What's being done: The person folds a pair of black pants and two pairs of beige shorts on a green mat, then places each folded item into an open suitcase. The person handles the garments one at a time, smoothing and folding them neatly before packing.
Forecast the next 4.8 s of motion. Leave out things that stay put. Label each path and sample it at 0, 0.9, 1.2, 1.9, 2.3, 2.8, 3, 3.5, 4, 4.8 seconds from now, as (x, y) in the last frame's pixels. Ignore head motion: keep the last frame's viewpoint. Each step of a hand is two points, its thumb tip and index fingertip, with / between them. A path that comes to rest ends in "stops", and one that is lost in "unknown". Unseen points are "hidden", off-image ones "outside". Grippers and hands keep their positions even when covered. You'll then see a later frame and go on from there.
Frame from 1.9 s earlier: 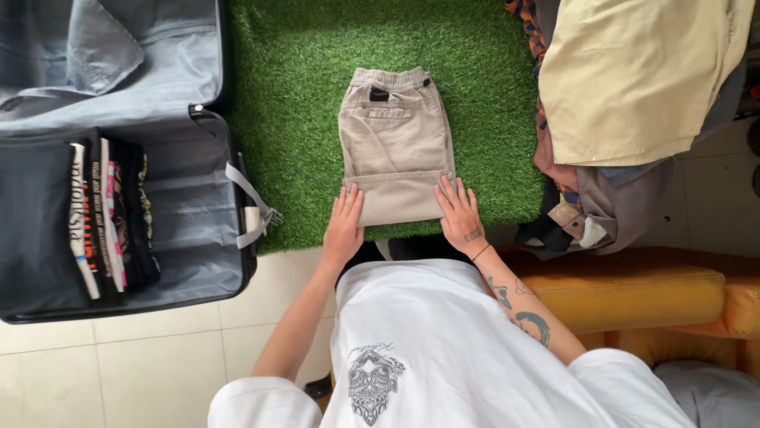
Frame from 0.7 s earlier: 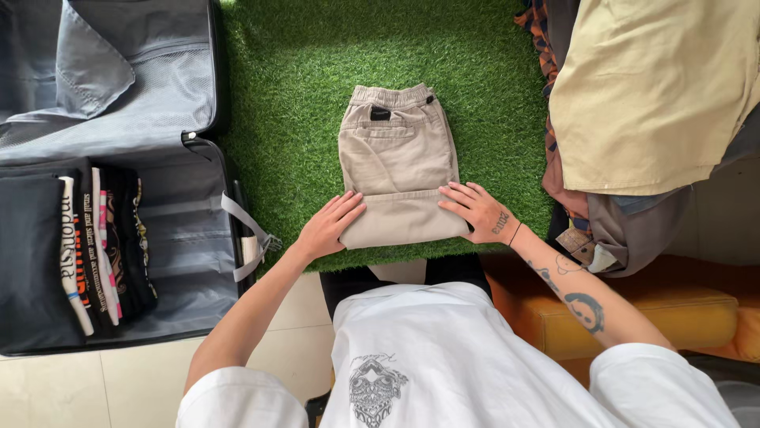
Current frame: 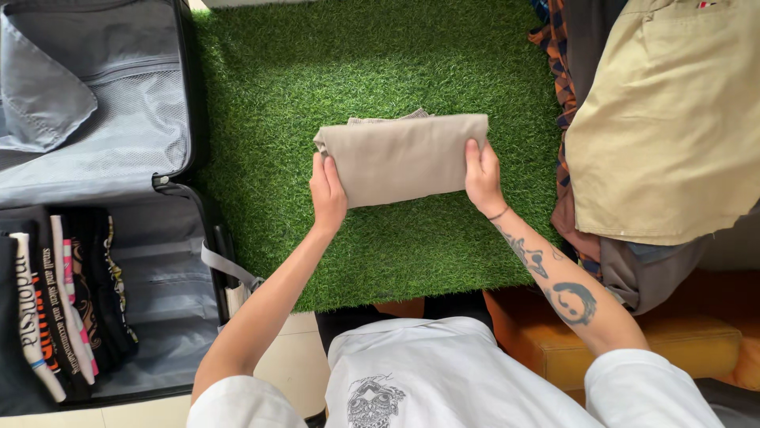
grey-beige shorts: (404, 158) (399, 154) (396, 146) (393, 147) (396, 147) (393, 152) (400, 149) (401, 148) (405, 147) (404, 142)
left hand: (330, 158)/(338, 157) (345, 145)/(340, 147) (338, 139)/(339, 145) (356, 140)/(345, 116) (387, 146)/(373, 111) (351, 150)/(322, 127) (349, 180)/(338, 176) (350, 187)/(336, 187) (346, 183)/(339, 182) (350, 157)/(343, 152)
right hand: (471, 141)/(459, 133) (452, 130)/(459, 126) (452, 120)/(455, 124) (424, 134)/(440, 105) (394, 149)/(407, 106) (413, 143)/(438, 103) (375, 180)/(385, 138) (338, 137)/(345, 99) (340, 128)/(347, 95) (343, 131)/(344, 100)

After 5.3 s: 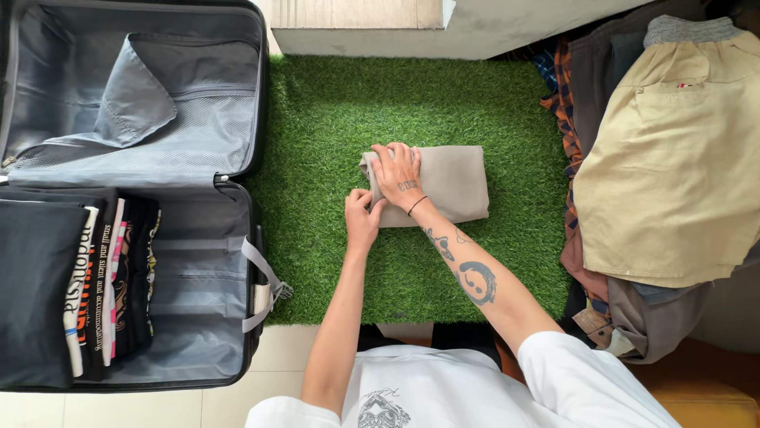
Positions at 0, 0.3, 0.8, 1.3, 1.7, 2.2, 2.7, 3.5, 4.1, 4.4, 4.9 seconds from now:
grey-beige shorts: (426, 185) (425, 188) (427, 190) (426, 194) (425, 188) (423, 192) (429, 188) (429, 214) (420, 232) (372, 250) (224, 327)
left hand: (384, 201)/(376, 196) (377, 199)/(373, 198) (373, 163)/(370, 168) (372, 162)/(364, 163) (370, 156)/(358, 151) (417, 180)/(405, 149) (422, 181)/(407, 147) (395, 193)/(379, 198) (366, 224)/(359, 223) (306, 276)/(298, 268) (150, 424)/(156, 400)
right hand: (374, 163)/(375, 148) (373, 161)/(375, 150) (371, 166)/(377, 145) (372, 167)/(381, 138) (366, 174)/(382, 138) (430, 176)/(456, 140) (443, 202)/(474, 174) (467, 197)/(489, 202) (457, 198)/(459, 192) (396, 206)/(393, 212) (187, 288)/(192, 281)

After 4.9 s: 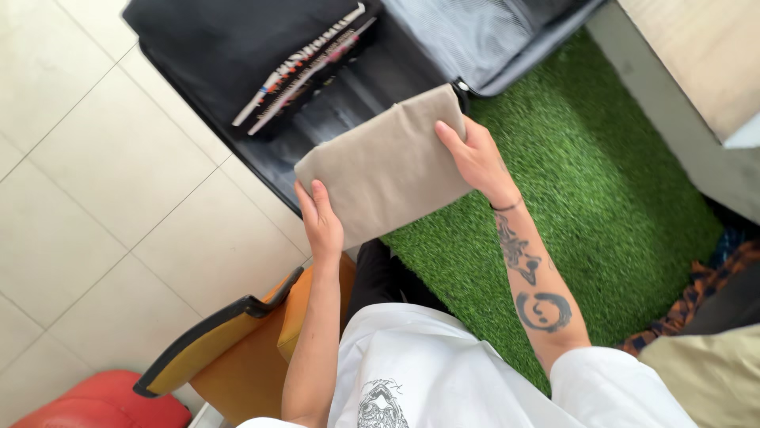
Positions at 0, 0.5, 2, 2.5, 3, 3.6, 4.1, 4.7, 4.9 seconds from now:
grey-beige shorts: (385, 166) (353, 142) (395, 168) stops
khaki shorts with grey waistband: (707, 374) (707, 374) (707, 374) (707, 374) (707, 374) (695, 364) (691, 335) (499, 274) (525, 272)
left hand: (314, 184)/(314, 168) (301, 164)/(294, 165) (381, 178)/(360, 143) (462, 319)/(451, 314) (527, 351)/(524, 342) (612, 383)/(609, 374) (652, 375)/(656, 366) (514, 268)/(517, 264) (544, 229)/(551, 226)
right hand: (439, 125)/(433, 120) (377, 97)/(392, 99) (375, 153)/(375, 107) (564, 353)/(559, 353) outside outside (703, 424)/(702, 422) (593, 370)/(587, 365) (696, 405)/(684, 402)

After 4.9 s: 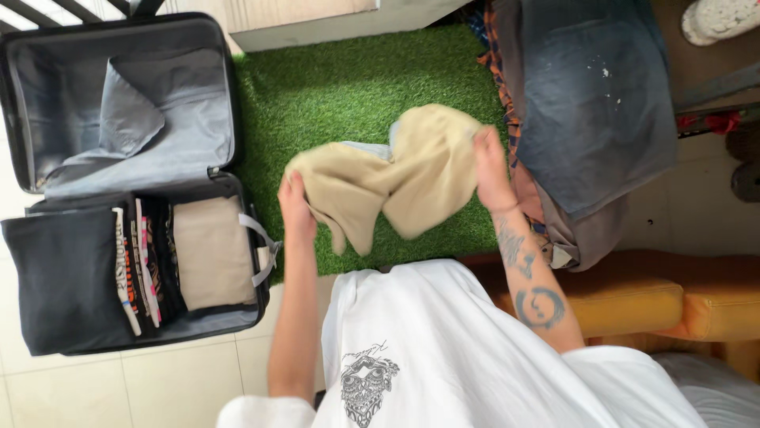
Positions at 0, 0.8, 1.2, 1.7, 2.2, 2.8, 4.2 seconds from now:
khaki shorts with grey waistband: (389, 178) (363, 110) (391, 212) (386, 208) (370, 128) (374, 158) (376, 134)
left hand: (295, 170)/(305, 161) (290, 159)/(298, 158) (302, 267)/(292, 264) (331, 146)/(319, 139) (272, 80)/(257, 72) (376, 146)/(362, 129) (317, 59)/(299, 33)
right hand: (474, 137)/(471, 143) (432, 135)/(433, 129) (485, 223)/(492, 229) (404, 145)/(413, 139) (408, 57)/(421, 48) (381, 129)/(389, 125) (396, 23)/outside

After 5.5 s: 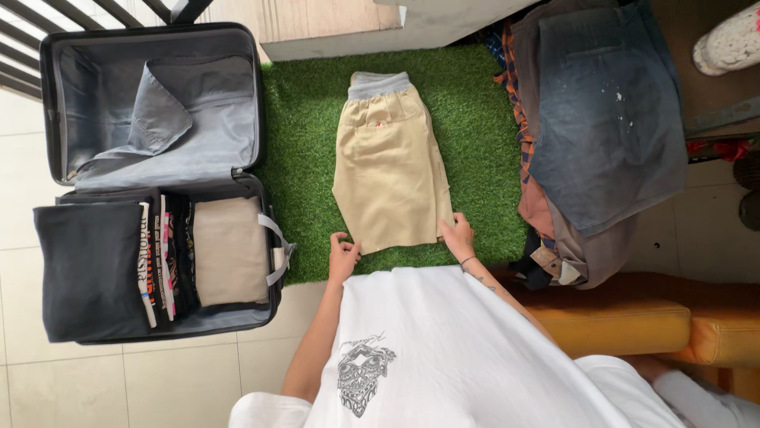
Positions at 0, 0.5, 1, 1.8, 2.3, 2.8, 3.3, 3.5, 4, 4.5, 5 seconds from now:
khaki shorts with grey waistband: (391, 166) (390, 165) (386, 166) (384, 166) (385, 167) (389, 168) (391, 162) (392, 161) (394, 159) (392, 134) (393, 138)
left hand: (360, 243)/(347, 235) (361, 235)/(362, 229) (364, 240)/(359, 235) (360, 235)/(357, 236) (354, 243)/(338, 228) (335, 226)/(347, 199) (353, 193)/(350, 192) (369, 200)/(369, 188) (360, 229)/(371, 189) (363, 173)/(360, 174) (361, 187)/(359, 191)
right hand: (438, 222)/(448, 217) (428, 219)/(438, 218) (426, 226)/(450, 203) (433, 220)/(443, 221) (435, 232)/(440, 212) (461, 220)/(437, 204) (459, 223)/(441, 201) (459, 222)/(435, 204) (454, 214)/(428, 208) (441, 155)/(441, 159) (441, 166)/(440, 171)

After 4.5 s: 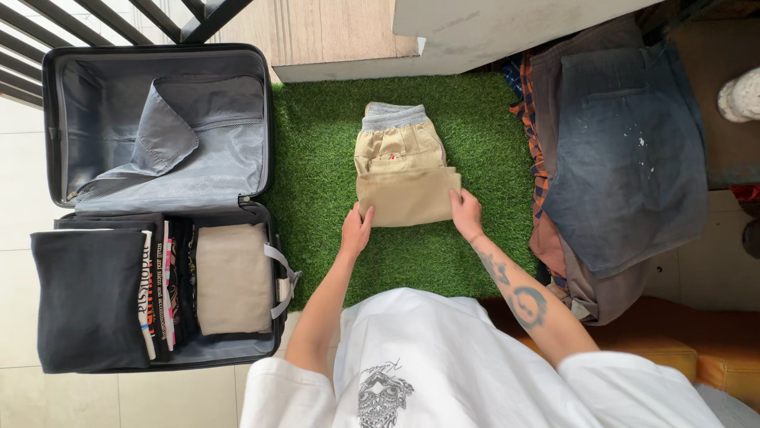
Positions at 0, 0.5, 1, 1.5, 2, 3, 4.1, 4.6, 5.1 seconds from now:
khaki shorts with grey waistband: (401, 170) (402, 173) (401, 174) (399, 175) (399, 178) (399, 180) (401, 221) (403, 212) (408, 258)
left hand: (371, 210)/(367, 209) (368, 222)/(366, 224) (365, 216)/(363, 218) (361, 213)/(350, 205) (363, 213)/(354, 209) (363, 210)/(360, 212) (362, 265)/(368, 235) (371, 264)/(376, 233) (370, 311)/(379, 293)
right hand: (451, 192)/(451, 195) (451, 203)/(450, 207) (448, 203)/(451, 204) (447, 202)/(454, 204) (447, 201)/(456, 198) (440, 200)/(452, 201) (443, 270)/(432, 241) (450, 250)/(432, 233) (464, 293)/(452, 286)

